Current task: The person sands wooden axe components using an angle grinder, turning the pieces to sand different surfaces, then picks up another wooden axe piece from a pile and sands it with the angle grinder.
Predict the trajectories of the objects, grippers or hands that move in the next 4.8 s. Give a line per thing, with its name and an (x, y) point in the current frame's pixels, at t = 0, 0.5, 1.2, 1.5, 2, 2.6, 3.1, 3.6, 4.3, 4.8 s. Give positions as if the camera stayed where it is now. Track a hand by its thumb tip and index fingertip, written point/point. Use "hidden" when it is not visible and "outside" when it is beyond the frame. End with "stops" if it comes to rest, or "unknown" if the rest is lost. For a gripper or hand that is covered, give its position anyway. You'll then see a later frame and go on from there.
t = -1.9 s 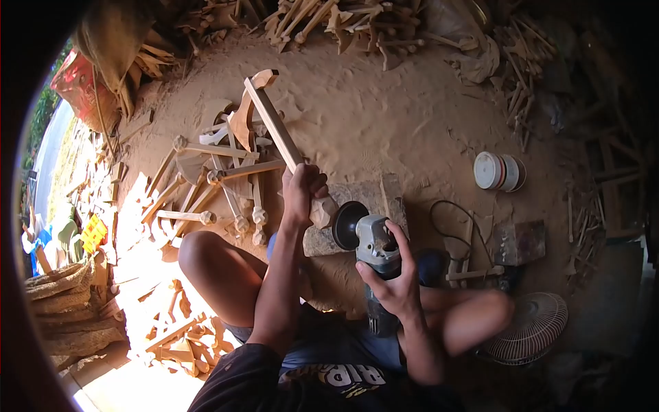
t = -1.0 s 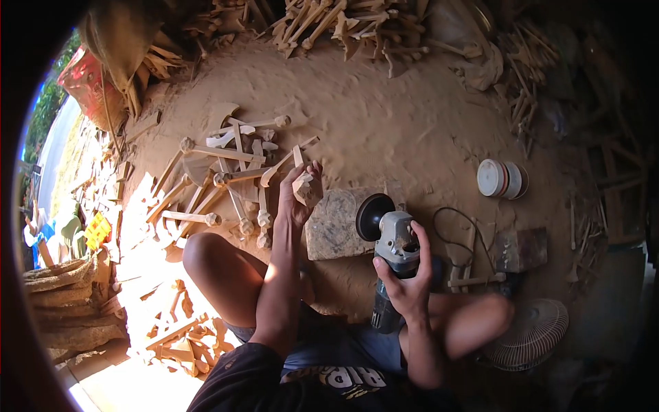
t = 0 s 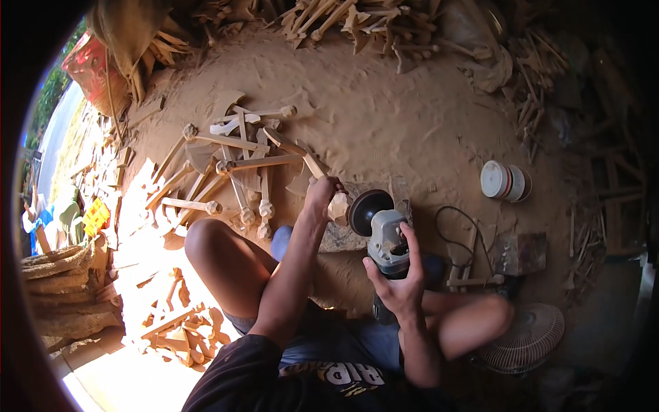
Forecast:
wooden axe: (319, 175) (318, 183) (318, 177) (316, 181) (317, 181) (313, 180) (308, 180) (311, 176) stops

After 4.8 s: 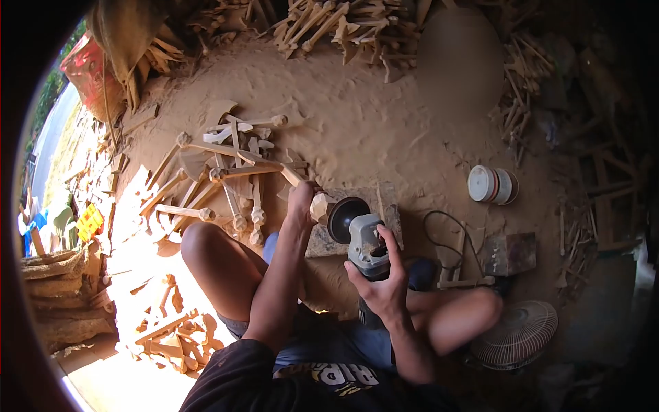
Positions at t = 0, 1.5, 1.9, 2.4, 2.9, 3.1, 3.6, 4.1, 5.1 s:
wooden axe: (297, 181) (328, 204) (344, 200) (371, 215) stops
angle grinder: (370, 256) (449, 265) (448, 255) (434, 260) (407, 264) (420, 263) (430, 263) (418, 265) (439, 256)
left hand: (314, 184)/(310, 185) (307, 221)/(308, 216) (330, 218)/(326, 209) (359, 223)/(361, 211) (362, 221)/(366, 212) (364, 227)/(366, 213) (368, 225)/(367, 211) stops
right hand: (350, 264)/(379, 225) (458, 250)/(461, 242) (439, 246)/(466, 238) (417, 258)/(450, 242) (395, 267)/(421, 247) (408, 266)/(435, 251) (419, 263)/(446, 249) (410, 271)/(433, 257) (432, 256)/(457, 247)

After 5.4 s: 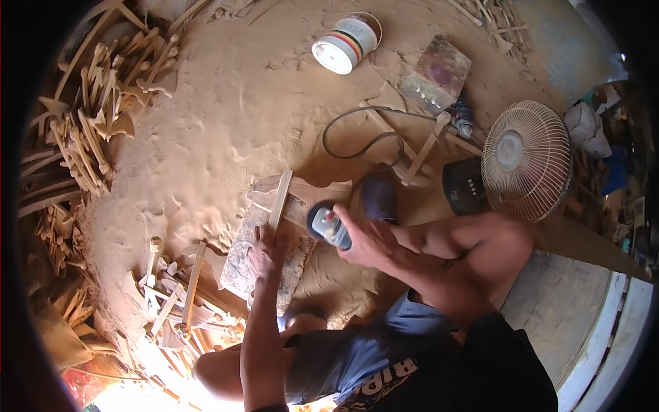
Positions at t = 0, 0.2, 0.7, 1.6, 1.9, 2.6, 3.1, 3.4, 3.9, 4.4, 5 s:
wooden axe: (273, 222) (274, 221) (273, 221) (273, 222) (272, 221) (308, 261) stops
angle grinder: (338, 231) (349, 215) (336, 233) (329, 215) (354, 185) (295, 231) (284, 255) (286, 257) (297, 244) (284, 259) (274, 249)
left hand: (281, 234)/(268, 227) (280, 233)/(264, 224) (280, 231)/(265, 225) (282, 234)/(268, 227) (280, 238)/(266, 229) (325, 261)/(326, 267) (327, 264)/(327, 271) (327, 263)/(326, 269) (325, 265)/(324, 271) (326, 261)/(326, 266) (325, 266)/(324, 273)
right hand: (344, 248)/(339, 208) (354, 231)/(357, 190) (348, 251)/(341, 209) (335, 228)/(330, 187) (346, 197)/(361, 155) (282, 245)/(272, 194) (280, 268)/(260, 230) (283, 267)/(263, 231) (293, 254)/(276, 216) (283, 270)/(263, 234) (273, 260)/(254, 226)

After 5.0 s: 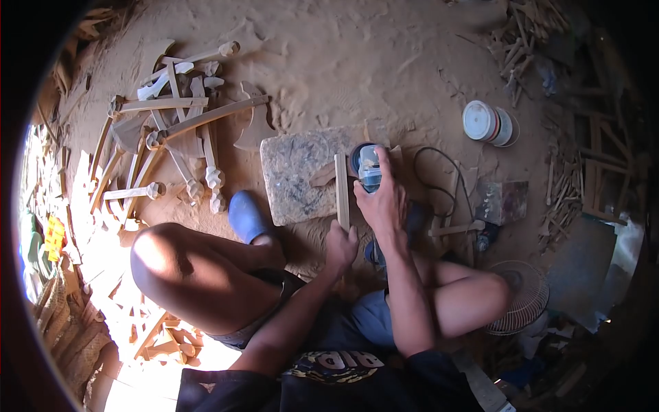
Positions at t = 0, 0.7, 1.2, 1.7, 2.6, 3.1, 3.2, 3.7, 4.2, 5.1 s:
wooden axe: (343, 211) (342, 212) (342, 212) (331, 169) (306, 173) stops
angle grinder: (372, 179) (387, 197) (395, 209) (453, 216) (430, 217) (413, 215) stops
left hand: (354, 227)/(344, 231) (354, 226)/(345, 230) (353, 227)/(347, 228) (329, 196)/(328, 183) (315, 176)/(306, 172) stops
right hand: (359, 185)/(381, 149) (374, 200)/(401, 166) (382, 208)/(410, 179) (456, 197)/(485, 192) (418, 211)/(451, 189) (398, 212)/(429, 185) stops

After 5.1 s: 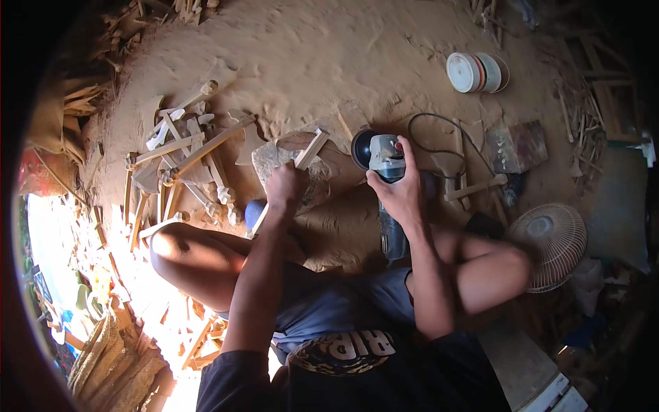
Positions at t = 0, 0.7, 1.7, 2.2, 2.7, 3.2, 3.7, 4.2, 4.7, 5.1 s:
wooden axe: (295, 170) (298, 170) (298, 169) (298, 169) (298, 167) (277, 153) (293, 162) stops
angle grinder: (389, 177) (370, 179) (382, 189) (372, 184) (396, 182) (426, 179) (369, 192) (356, 188) (353, 187) (361, 194)
left hand: (299, 170)/(295, 169) (300, 171)/(295, 169) (300, 171)/(295, 171) (301, 171)/(295, 170) (300, 171)/(296, 170) (288, 136)/(289, 139) (295, 147)/(300, 174) (298, 149)/(303, 171) stops
right hand: (370, 174)/(400, 138) (350, 177)/(378, 136) (368, 196)/(393, 157) (352, 183)/(382, 146) (383, 185)/(411, 147) (410, 178)/(445, 144) (359, 204)/(377, 159) (345, 195)/(361, 152) (342, 198)/(358, 152) (350, 202)/(369, 159)

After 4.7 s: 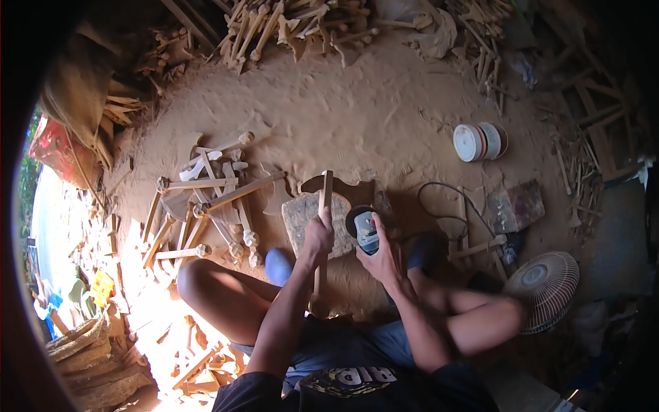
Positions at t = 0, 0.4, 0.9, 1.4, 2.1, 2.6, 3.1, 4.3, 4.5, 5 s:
wooden axe: (324, 217) (323, 217) (323, 216) (324, 216) (318, 219) (320, 218) (322, 219) (321, 228) stops
angle grinder: (370, 241) (376, 247) (375, 242) (370, 237) (399, 236) (373, 248) (369, 252) (356, 225) (355, 225) (360, 232)
left hand: (327, 206)/(328, 227) (326, 206)/(329, 229) (327, 207)/(328, 229) (327, 206)/(329, 229) (318, 205)/(322, 228) (322, 206)/(324, 230) (323, 207)/(325, 230) (323, 217)/(327, 242) stops
right hand: (360, 250)/(376, 212) (366, 254)/(385, 218) (365, 248)/(383, 213) (360, 243)/(379, 207) (386, 242)/(412, 208) (364, 255)/(383, 219) (360, 258)/(378, 222) (345, 233)/(362, 196) (343, 233)/(361, 196) (349, 237)/(368, 201)

